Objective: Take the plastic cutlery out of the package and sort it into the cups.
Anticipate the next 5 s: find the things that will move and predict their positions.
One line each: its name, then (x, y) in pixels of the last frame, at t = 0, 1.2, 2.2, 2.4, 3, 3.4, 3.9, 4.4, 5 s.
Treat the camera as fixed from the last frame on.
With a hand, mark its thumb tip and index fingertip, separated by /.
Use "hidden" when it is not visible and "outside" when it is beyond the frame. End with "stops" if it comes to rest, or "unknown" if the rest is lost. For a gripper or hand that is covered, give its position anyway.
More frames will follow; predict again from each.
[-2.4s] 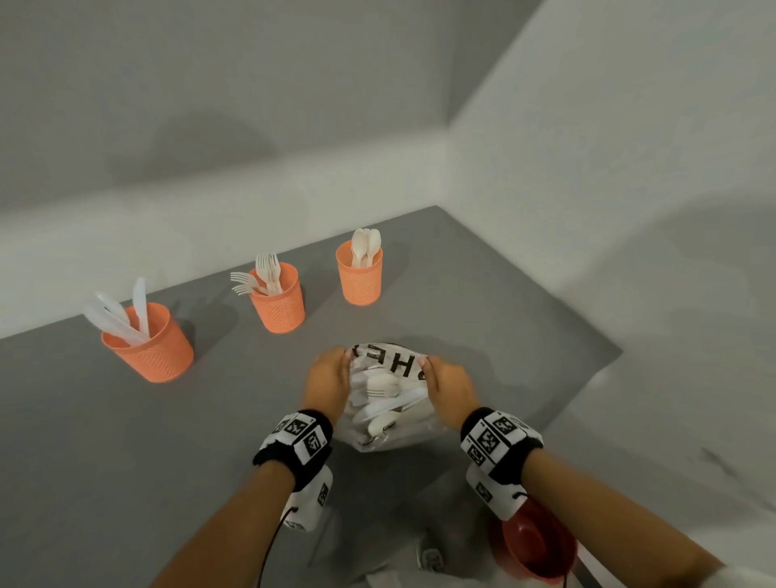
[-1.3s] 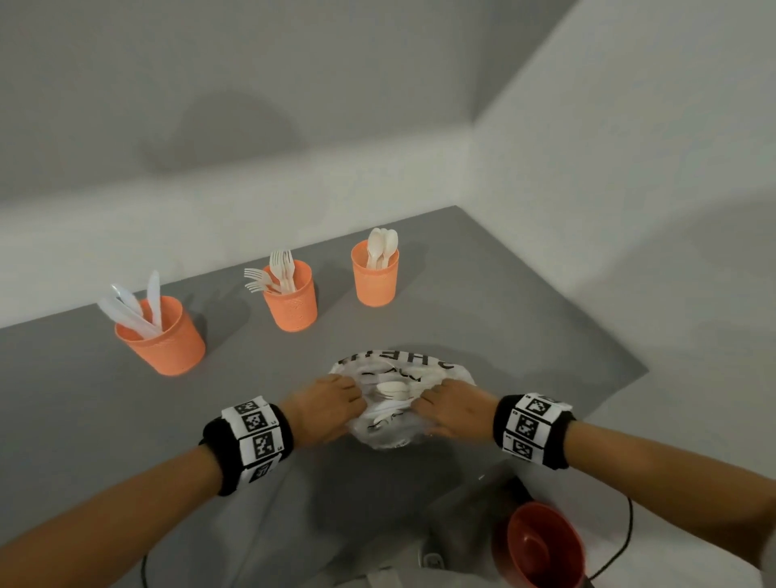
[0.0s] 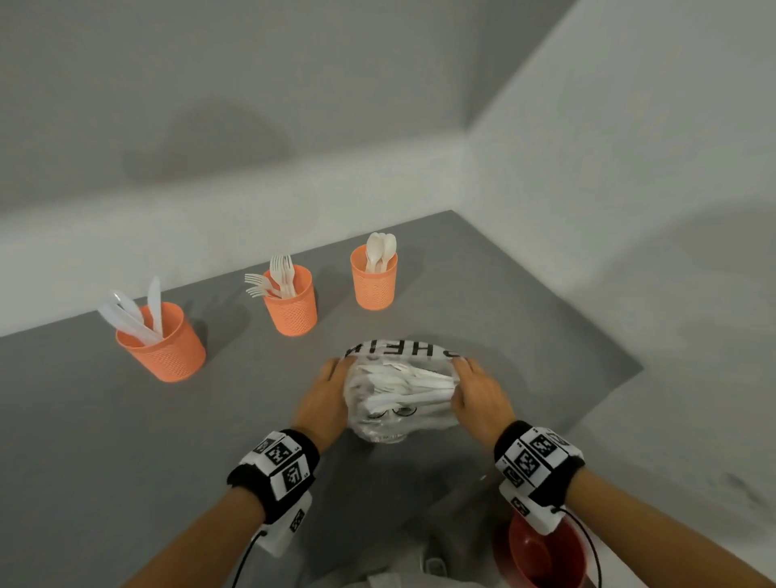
clear plastic cutlery bag with black lettering: (401, 390) (421, 349) (434, 350) (433, 352) (428, 347) stops
bunch of white plastic cutlery: hidden hidden (426, 335) (426, 319) (391, 269) (412, 283) (311, 333) (319, 299) (302, 311)
left hand: (351, 394)/(357, 357) (381, 345)/(379, 307) (383, 341)/(388, 302) (385, 336)/(387, 305) (359, 345)/(370, 348) (355, 340)/(385, 354) (304, 359)/(323, 376) (306, 333)/(313, 341) (312, 292)/(309, 291)
right hand: (461, 389)/(446, 356) (423, 376)/(423, 340) (430, 360)/(429, 330) (427, 345)/(429, 329) (386, 299)/(388, 290) (394, 287)/(394, 289) (279, 357)/(288, 345) (301, 318)/(302, 320) (290, 343)/(289, 343)

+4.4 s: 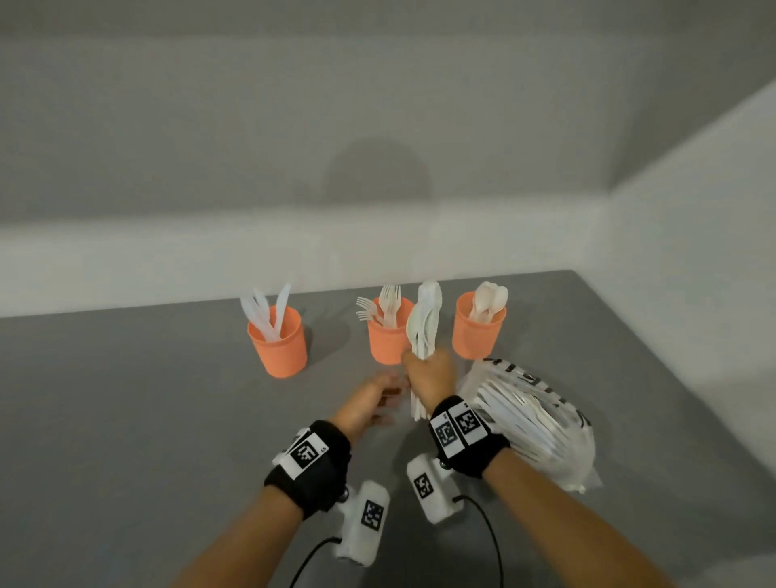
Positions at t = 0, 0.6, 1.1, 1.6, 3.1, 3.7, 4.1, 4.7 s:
bunch of white plastic cutlery: (422, 339) (405, 348) (426, 340) (423, 341) (404, 334) (423, 333) (417, 335) (415, 339)
few white plastic knives: hidden hidden hidden (391, 329) (379, 281) (382, 291) (368, 326) (259, 286)
left hand: (405, 371)/(406, 379) (418, 332)/(415, 330) (426, 311)/(410, 303) (374, 297)/(376, 298) (383, 286)/(384, 296) (397, 289)/(393, 296) (368, 305)/(388, 320) (271, 265)/(278, 289)
right hand: (401, 354)/(401, 356) (386, 376)/(386, 377) (400, 349)/(400, 353) (405, 346)/(397, 355) (383, 347)/(390, 352) (414, 323)/(402, 339) (408, 331)/(398, 344) (397, 339)/(402, 351)

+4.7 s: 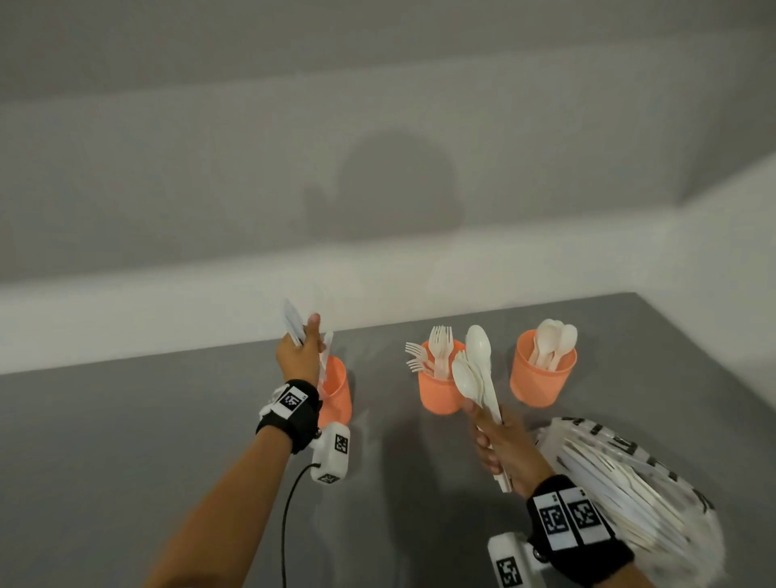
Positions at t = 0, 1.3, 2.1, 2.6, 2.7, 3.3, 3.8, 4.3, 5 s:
bunch of white plastic cutlery: (485, 400) (473, 426) (486, 425) (499, 427) (496, 426) (502, 413) (518, 412) (515, 412) (529, 412)
few white plastic knives: (303, 339) (319, 381) (319, 381) (319, 381) (319, 381) hidden hidden hidden hidden
white plastic knife: hidden hidden hidden (454, 409) (452, 406) (288, 406) (303, 356) (311, 369) hidden
left hand: (315, 315)/(322, 340) (477, 381)/(463, 376) (450, 362)/(441, 342) (427, 359)/(432, 360) (431, 361)/(441, 365) (302, 378)/(313, 390) (307, 326)/(315, 359) (308, 381)/(284, 361) (348, 350)/(338, 355)
right hand: (463, 400)/(470, 415) (453, 410)/(451, 441) (465, 424)/(450, 419) (475, 416)/(459, 414) (473, 416)/(456, 412) (479, 408)/(477, 415) (497, 406)/(486, 413) (496, 403)/(486, 411) (510, 405)/(498, 411)

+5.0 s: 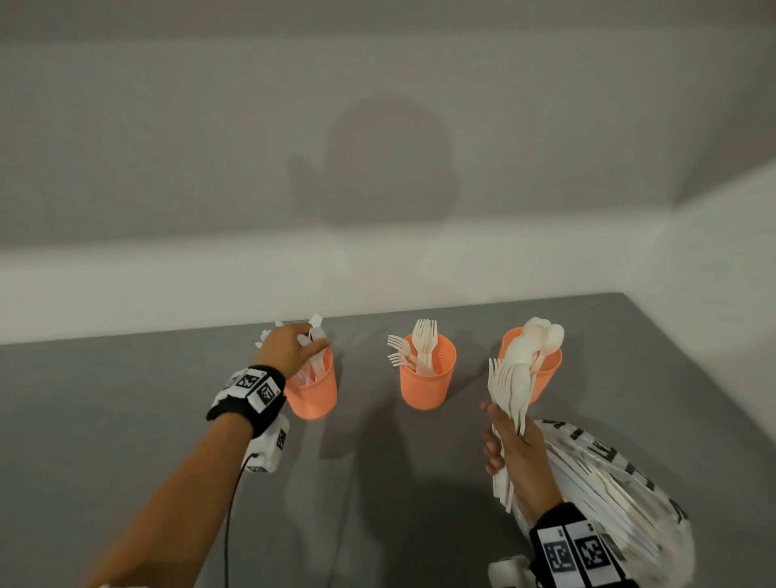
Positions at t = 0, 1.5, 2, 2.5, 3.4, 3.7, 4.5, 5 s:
bunch of white plastic cutlery: (509, 415) (439, 434) (447, 412) (457, 408) (480, 413) (460, 419) (466, 458) (476, 472)
few white plastic forks: hidden (413, 430) (369, 424) (409, 414) (419, 357) (411, 388) (398, 405) (446, 394)
left hand: (327, 340)/(317, 346) (418, 410)/(431, 427) (371, 389)/(378, 405) (440, 385)/(440, 417) (449, 353)/(450, 375) (441, 371)/(449, 386) (441, 385)/(434, 411) (488, 413)/(471, 406)
right hand: (490, 407)/(478, 413) (419, 415)/(402, 418) (435, 422)/(431, 431) (445, 416)/(448, 403) (469, 420)/(478, 428) (450, 426)/(451, 421) (449, 407)/(424, 459) (429, 469)/(437, 477)

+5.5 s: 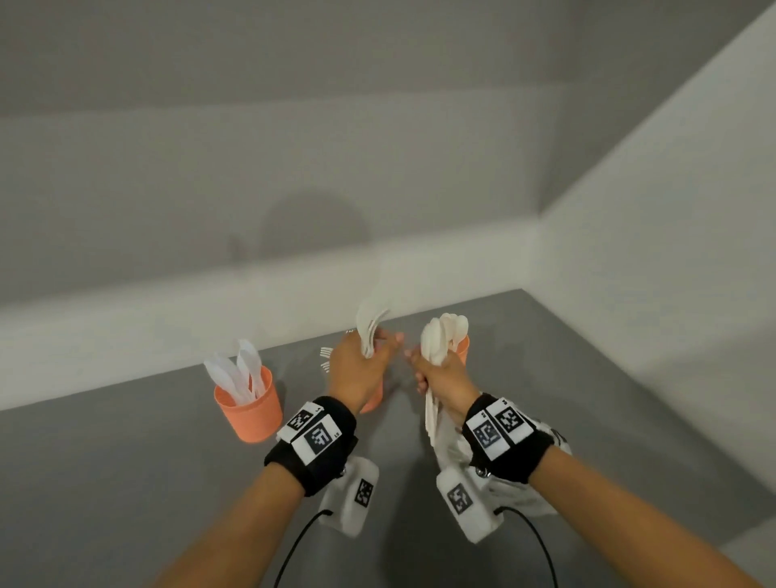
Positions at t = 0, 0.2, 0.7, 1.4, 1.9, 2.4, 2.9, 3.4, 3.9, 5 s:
clear plastic cutlery bag with black lettering: (509, 473) (509, 473) (509, 473) (509, 473) (509, 473) (498, 461) (504, 456) (503, 445) (498, 452) (498, 457)
bunch of white plastic cutlery: (433, 370) (484, 308) (484, 281) (439, 334) (445, 333) stops
few white plastic forks: (367, 339) (332, 327) (328, 304) (359, 342) (358, 347) stops
left hand: (398, 331)/(389, 340) (342, 306)/(349, 342) (325, 273)/(340, 306) (357, 335)/(355, 326) (382, 325)/(352, 305) (416, 385)/(406, 367) (457, 475)/(453, 442) (455, 453)/(454, 424) (448, 464)/(447, 435) (446, 464)/(446, 434)
right hand: (405, 353)/(410, 359) (463, 288)/(472, 295) (466, 253)/(479, 276) (444, 320)/(429, 322) (424, 323)/(433, 296) (460, 418)/(467, 425) (489, 492)/(490, 430) (482, 468)/(491, 437) (478, 475)/(485, 450) (487, 474)/(488, 460)

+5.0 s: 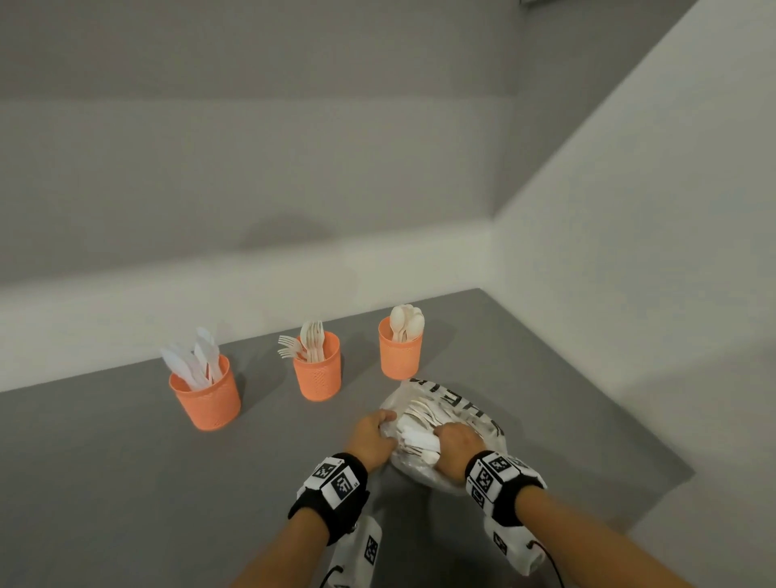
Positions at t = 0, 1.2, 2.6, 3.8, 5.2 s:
clear plastic cutlery bag with black lettering: (441, 433) (457, 425) (466, 412) stops
bunch of white plastic cutlery: (420, 436) (474, 369) (308, 358) (312, 387) (324, 383)
left hand: (394, 440)/(396, 415) (419, 405)/(418, 399) (325, 405)/(319, 381) (297, 372)/(296, 382) (298, 366)/(301, 374)
right hand: (433, 451)/(435, 440) (451, 357)/(457, 373) (276, 367)/(283, 358) (285, 395)/(281, 388) (303, 381)/(292, 386)

